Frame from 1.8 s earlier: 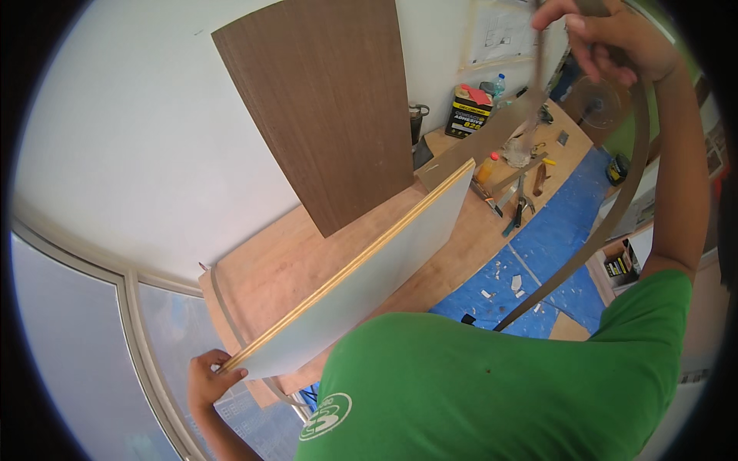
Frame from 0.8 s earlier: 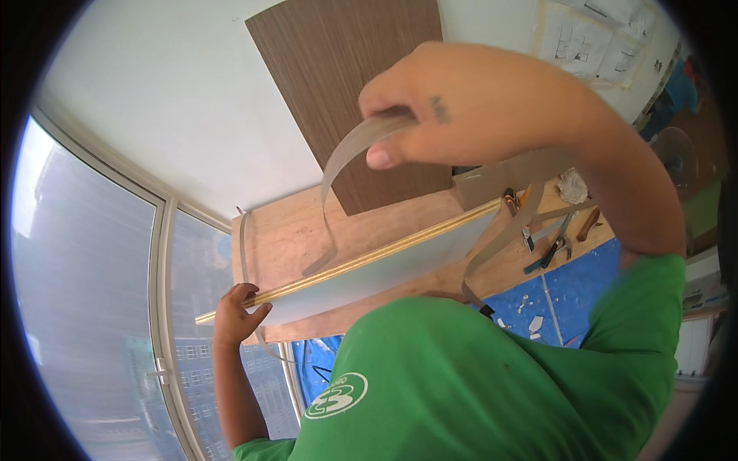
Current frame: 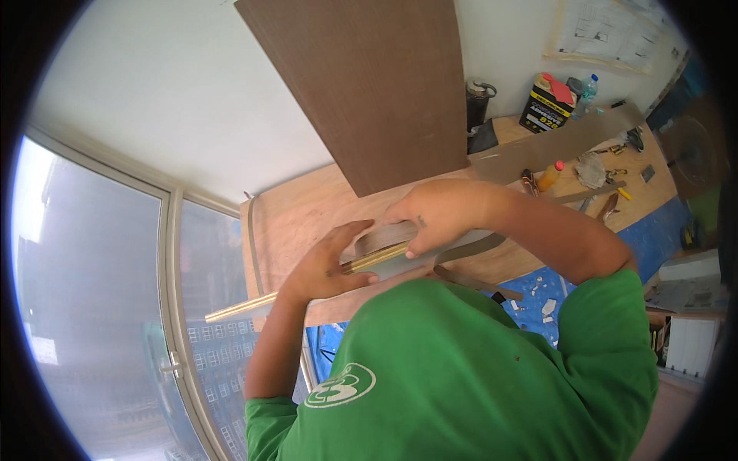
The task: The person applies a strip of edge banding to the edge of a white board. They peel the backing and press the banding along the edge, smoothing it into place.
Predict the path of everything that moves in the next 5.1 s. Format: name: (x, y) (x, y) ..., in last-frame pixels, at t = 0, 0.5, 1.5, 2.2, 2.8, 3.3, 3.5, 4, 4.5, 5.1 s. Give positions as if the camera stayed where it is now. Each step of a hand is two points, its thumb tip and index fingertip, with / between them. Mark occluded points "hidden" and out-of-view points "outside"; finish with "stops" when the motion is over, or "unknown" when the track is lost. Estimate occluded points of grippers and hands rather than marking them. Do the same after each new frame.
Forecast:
brown wood-grain edge banding strip: (386, 234) (422, 239) (404, 245) (275, 93) (304, 288) (277, 195) (329, 270) (378, 220) (459, 186) (446, 185)
left hand: (370, 277)/(364, 227) (340, 236)/(343, 228) (278, 228)/(284, 213) (255, 228)/(273, 214) (156, 268)/(162, 274) (182, 292)/(184, 297) (190, 305)/(186, 299) (228, 288)/(225, 251) (474, 201)/(464, 168) (446, 206)/(435, 175)
right hand: (414, 256)/(391, 226) (492, 265)/(492, 245) (608, 273)/(612, 271) (491, 166)/(497, 150) (505, 180)/(519, 145) (509, 166)/(523, 144) (507, 166)/(522, 144) (503, 170)/(517, 146) (500, 174)/(515, 148) (500, 181)/(538, 146)

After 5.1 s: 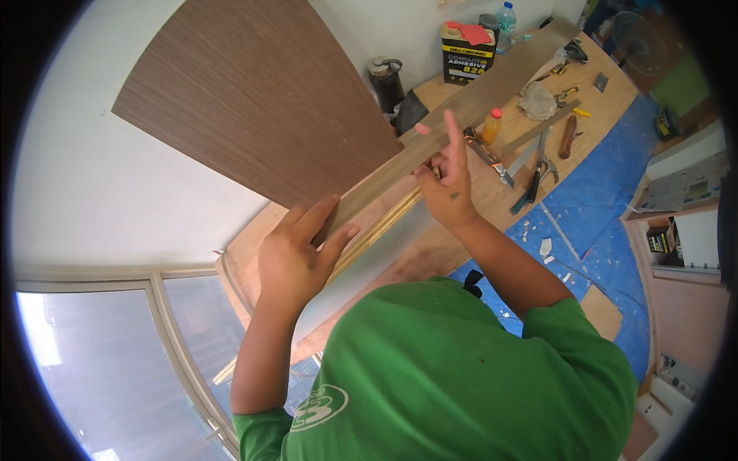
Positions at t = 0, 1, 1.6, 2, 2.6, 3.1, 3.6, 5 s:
brown wood-grain edge banding strip: (352, 203) (323, 227) (327, 239) (330, 247) (335, 253) (335, 254) (333, 260) (313, 267)
left hand: (353, 229)/(333, 201) (296, 278)/(270, 251) (301, 280)/(282, 253) (312, 283)/(293, 260) (317, 285)/(300, 264) (317, 287)/(301, 266) (320, 287)/(304, 267) (414, 208)/(398, 195)
right hand: (418, 168)/(447, 112) (436, 146)/(421, 142) (430, 143)/(425, 152) (428, 147)/(425, 151) (431, 153)/(426, 157) (430, 153)/(428, 160) (431, 155)/(430, 163) (435, 153)/(445, 168)

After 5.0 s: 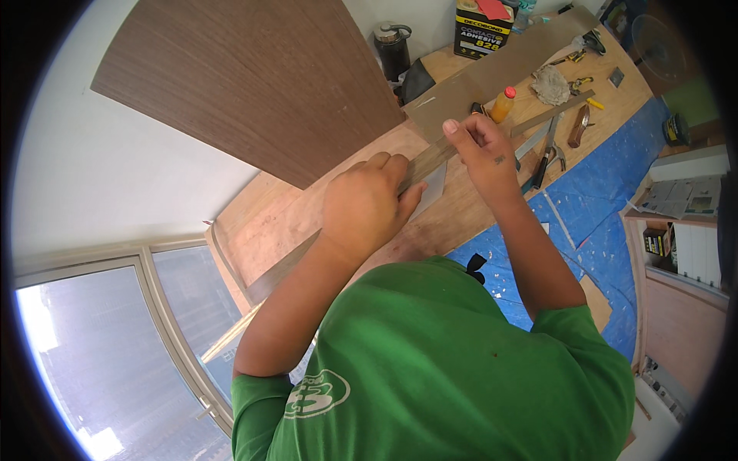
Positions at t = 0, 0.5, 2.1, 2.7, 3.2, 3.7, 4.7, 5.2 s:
brown wood-grain edge banding strip: (306, 250) (305, 251) (354, 203) (333, 226) (340, 220) (328, 201) (325, 192) (327, 202)
left hand: (420, 190)/(402, 173) (421, 191)/(402, 174) (350, 230)/(345, 201) (325, 253)/(318, 227) (331, 244)/(328, 210) (310, 235)/(311, 197) (306, 221)/(306, 187) (313, 230)/(312, 195)

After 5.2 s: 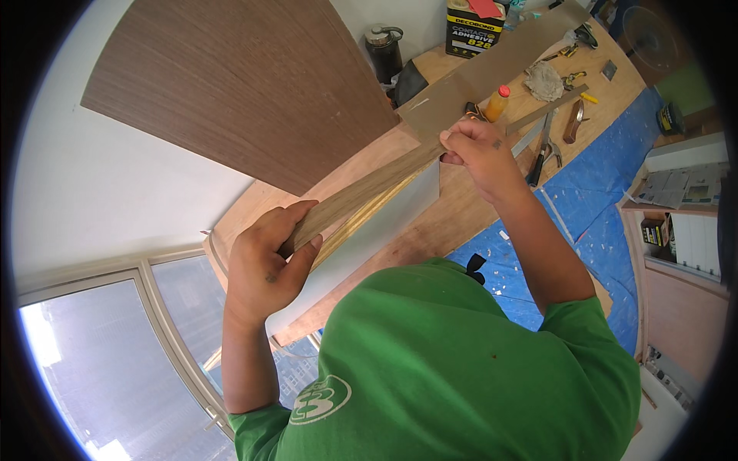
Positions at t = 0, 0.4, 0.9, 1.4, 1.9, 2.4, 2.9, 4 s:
brown wood-grain edge banding strip: (325, 213) (331, 227) (300, 233) (309, 237) (310, 241) (303, 232) (302, 231) (308, 238)
left hand: (313, 242)/(310, 207) (325, 252)/(317, 215) (418, 181)/(397, 162) (422, 178)/(400, 170) (425, 180)/(404, 170) (417, 168)/(401, 164) (415, 168)/(400, 162) (424, 172)/(405, 163)
right hand: (441, 135)/(444, 148) (442, 136)/(443, 147) (440, 132)/(440, 144) (441, 135)/(441, 147) (443, 139)/(443, 150) (448, 135)/(443, 142) (439, 156)/(439, 149) (443, 159)/(432, 146)

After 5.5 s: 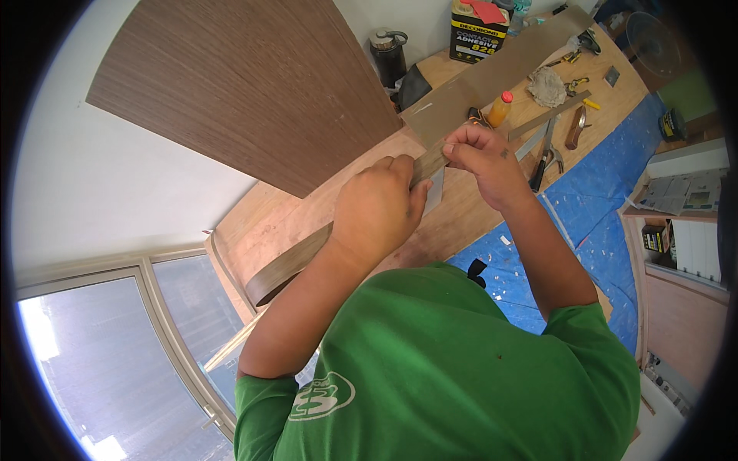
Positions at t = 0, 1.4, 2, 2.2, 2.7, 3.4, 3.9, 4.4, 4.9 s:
left hand: (425, 186)/(405, 174) (424, 191)/(407, 175) (425, 191)/(408, 175) (426, 192)/(409, 176) (427, 194)/(408, 183) (427, 198)/(408, 191) stops
right hand: (447, 144)/(444, 149) (445, 144)/(446, 146) (443, 143)/(445, 146) (444, 143)/(445, 146) (445, 145)/(447, 148) (445, 145)/(449, 151) (446, 146)/(448, 150) (459, 149)/(458, 158) (455, 149)/(455, 156)

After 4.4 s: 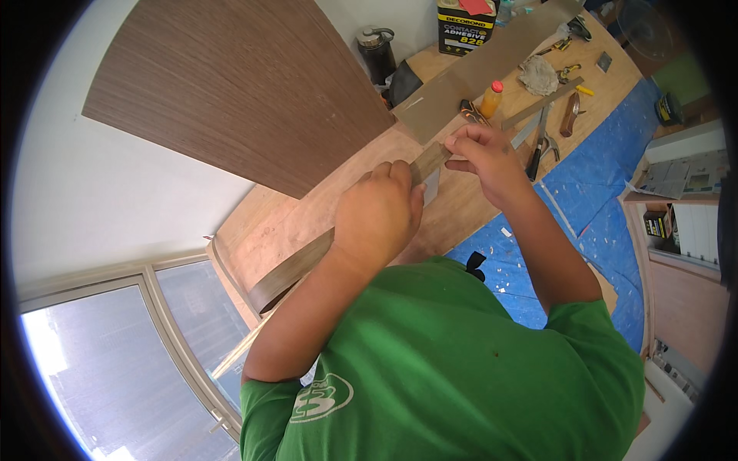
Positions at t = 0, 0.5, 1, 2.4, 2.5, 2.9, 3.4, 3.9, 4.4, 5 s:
brown wood-grain edge banding strip: (311, 251) (311, 251) (308, 253) (293, 274) (293, 274) (293, 273) (296, 275) (366, 218) stops
left hand: (419, 191)/(399, 185) (418, 191)/(399, 183) (416, 195)/(399, 177) (387, 218)/(371, 206) stops
right hand: (447, 140)/(447, 148) (443, 140)/(443, 147) (438, 139)/(439, 144) (437, 134)/(444, 145) (436, 133)/(444, 144) (436, 133)/(443, 144) (438, 173)/(425, 139) (433, 177)/(422, 144) stops

